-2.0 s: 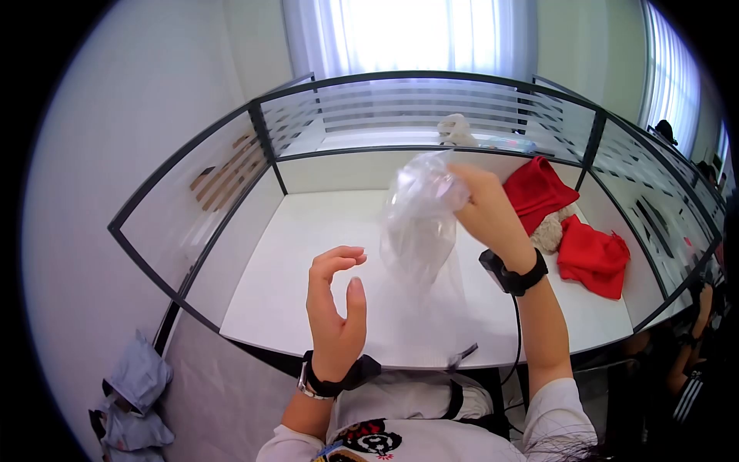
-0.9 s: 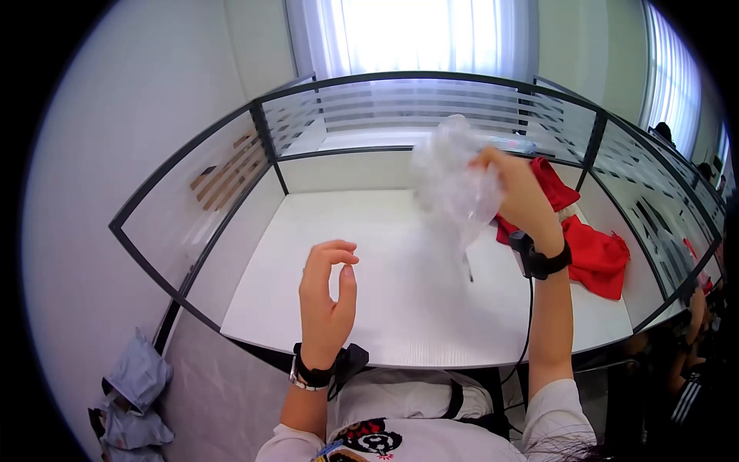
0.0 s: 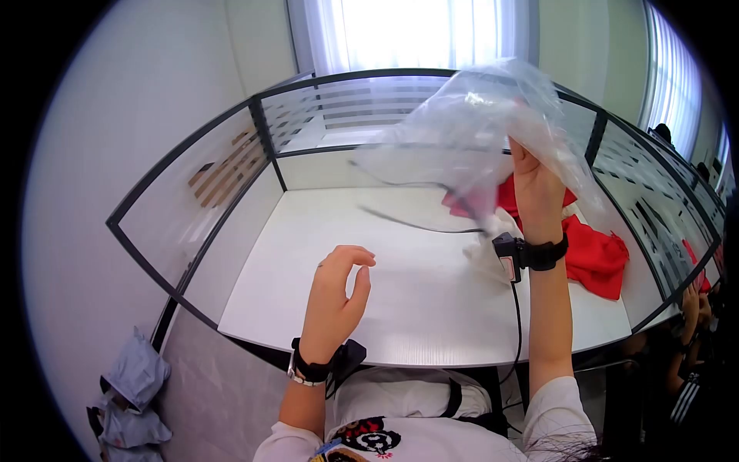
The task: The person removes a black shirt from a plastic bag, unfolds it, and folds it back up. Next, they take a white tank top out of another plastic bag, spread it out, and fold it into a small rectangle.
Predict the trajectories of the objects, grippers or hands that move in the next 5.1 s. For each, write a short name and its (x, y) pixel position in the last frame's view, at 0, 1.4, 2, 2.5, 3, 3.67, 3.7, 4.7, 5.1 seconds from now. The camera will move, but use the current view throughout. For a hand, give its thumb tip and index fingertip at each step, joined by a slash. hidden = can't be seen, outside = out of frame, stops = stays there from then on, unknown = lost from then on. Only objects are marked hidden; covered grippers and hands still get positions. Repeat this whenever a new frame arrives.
white tank top with black lettering: (487, 251) (498, 280) (498, 280) (435, 278) (417, 216) (438, 195) (437, 192) (410, 198) (406, 195)
left hand: (363, 267)/(368, 261) (389, 295)/(384, 286) (382, 299)/(377, 289) (375, 301)/(369, 290) (406, 201)/(405, 197) (399, 136)/(403, 138) (391, 133)/(396, 136) (401, 131)/(403, 132) (382, 125)/(387, 123)
right hand: (537, 132)/(523, 117) (696, 297)/(695, 308) (622, 243)/(619, 240) (457, 290)/(446, 261) (424, 164)/(428, 160) (487, 126)/(489, 131) (495, 125)/(498, 129) (414, 228)/(423, 217) (420, 222)/(433, 210)

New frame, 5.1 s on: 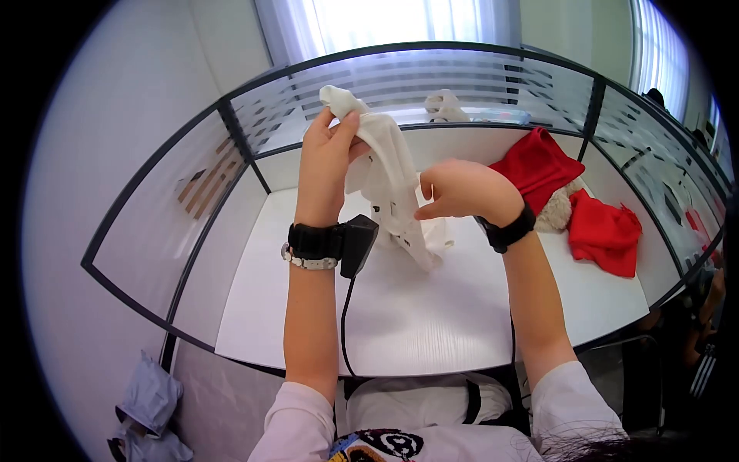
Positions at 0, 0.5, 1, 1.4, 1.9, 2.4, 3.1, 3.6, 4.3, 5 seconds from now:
white tank top with black lettering: (395, 191) (397, 180) (389, 175) (403, 187) (431, 212) (425, 219) (422, 187) (454, 215) (425, 208) (390, 211)
right hand: (416, 215)/(429, 199) (414, 195)/(423, 182) (410, 215)/(413, 210) (425, 119)/(444, 119) (448, 120)/(438, 100) (438, 152)/(412, 126) (538, 76)/(533, 50) (568, 84)/(562, 65) (554, 83)/(541, 62) (536, 81)/(537, 80)

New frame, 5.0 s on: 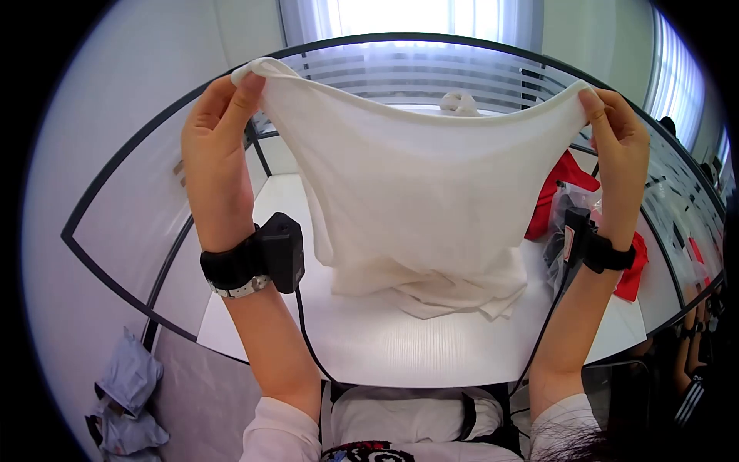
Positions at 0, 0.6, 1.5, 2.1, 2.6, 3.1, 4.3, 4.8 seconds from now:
white tank top with black lettering: (421, 208) (417, 223) (365, 177) (375, 160) (391, 192) (382, 335) (347, 53) (384, 245)
left hand: (254, 73)/(264, 73) (221, 90)/(226, 96) (192, 81)/(194, 93) (284, 88)/(277, 90) (200, 117)/(200, 127) outside outside (146, 301)/(146, 308)
right hand: (583, 91)/(580, 90) (643, 118)/(617, 112) (541, 88)/(538, 90) (472, 109)/(469, 108) (531, 94)/(532, 94) (562, 403)/(561, 396) outside (576, 291)/(566, 282)

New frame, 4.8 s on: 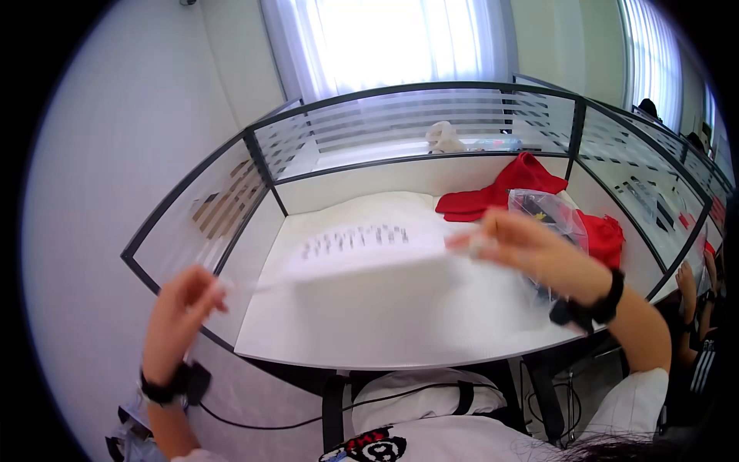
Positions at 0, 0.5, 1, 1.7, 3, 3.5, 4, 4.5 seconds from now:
white tank top with black lettering: (358, 237) (369, 346) (361, 351) (375, 338) (378, 330) (373, 296) stops
left hand: (218, 286)/(216, 292) (256, 423)/(253, 420) (264, 383)/(262, 381) (302, 296)/(303, 299) (302, 296)/(291, 294) (314, 265)/(308, 251) (306, 371)/(296, 344) (273, 344)/(273, 347)
right hand: (480, 252)/(480, 251) (502, 402)/(493, 394) (471, 348)/(470, 339) (422, 271)/(423, 275) (420, 271)/(420, 258) (425, 231)/(431, 218) (478, 300)/(475, 276) (478, 297)/(479, 282)

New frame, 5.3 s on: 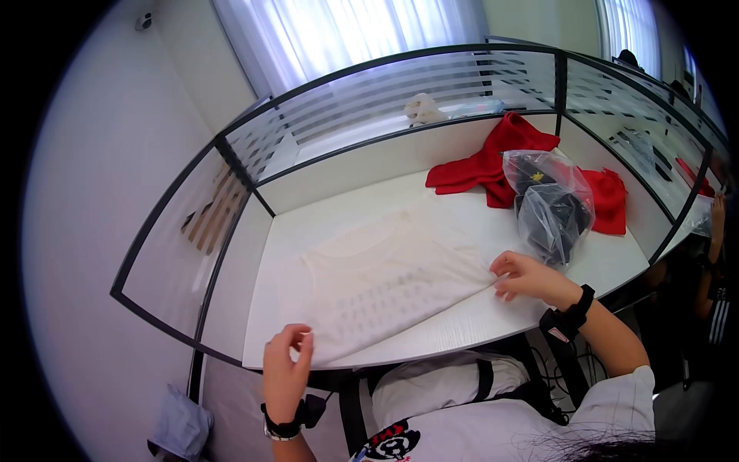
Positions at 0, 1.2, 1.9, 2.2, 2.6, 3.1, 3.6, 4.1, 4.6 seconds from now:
white tank top with black lettering: (375, 285) (391, 270) (382, 280) (380, 280) (380, 281) (377, 283) stops
left hand: (312, 335)/(307, 330) (479, 247)/(468, 251) (478, 245)/(470, 250) (474, 243)/(470, 244) (473, 242)/(471, 241) (473, 241)/(471, 241) (473, 241)/(470, 239) (459, 208)/(459, 204) (332, 364)/(311, 338)
right hand: (496, 284)/(491, 270) (504, 281)/(497, 269) (501, 270)/(502, 271) (504, 269)/(505, 271) (501, 281)/(496, 271) (498, 277)/(496, 269) (508, 271)/(507, 268) (487, 274)/(483, 257) (487, 321)/(479, 281)

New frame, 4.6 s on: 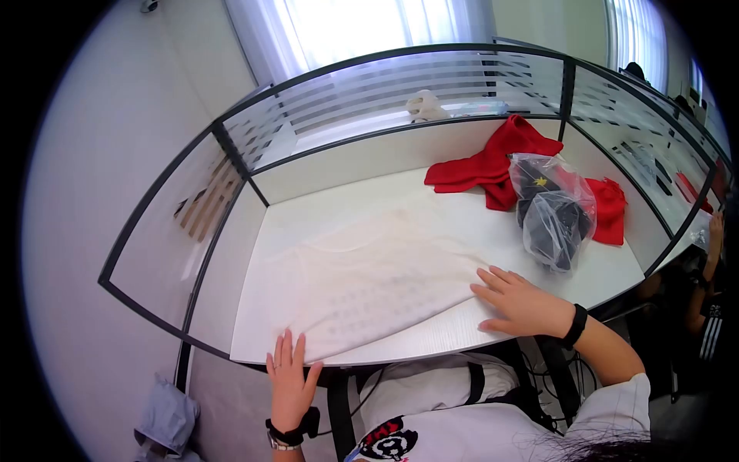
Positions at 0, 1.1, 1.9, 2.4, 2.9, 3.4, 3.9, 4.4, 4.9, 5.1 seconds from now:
white tank top with black lettering: (369, 285) (377, 290) (377, 299) (387, 316) (404, 331) (422, 346) (432, 364) (434, 352) (426, 322) (424, 310)
left hand: (322, 362)/(302, 334) (302, 388)/(303, 381) (297, 375)/(284, 355) (304, 371)/(290, 344) (319, 390)/(333, 370) (326, 418)/(345, 408) (337, 457)/(353, 441) (327, 431)/(346, 422) (314, 322)/(332, 316) (333, 279)/(354, 282)
right hand: (483, 324)/(476, 283) (399, 395)/(386, 362) (352, 397)/(344, 388) (373, 430)/(369, 425) (450, 436)/(428, 433) (528, 420)/(505, 420) (562, 426)/(544, 422) (561, 387)/(546, 379) (516, 262)/(501, 272) (496, 245)/(486, 254)

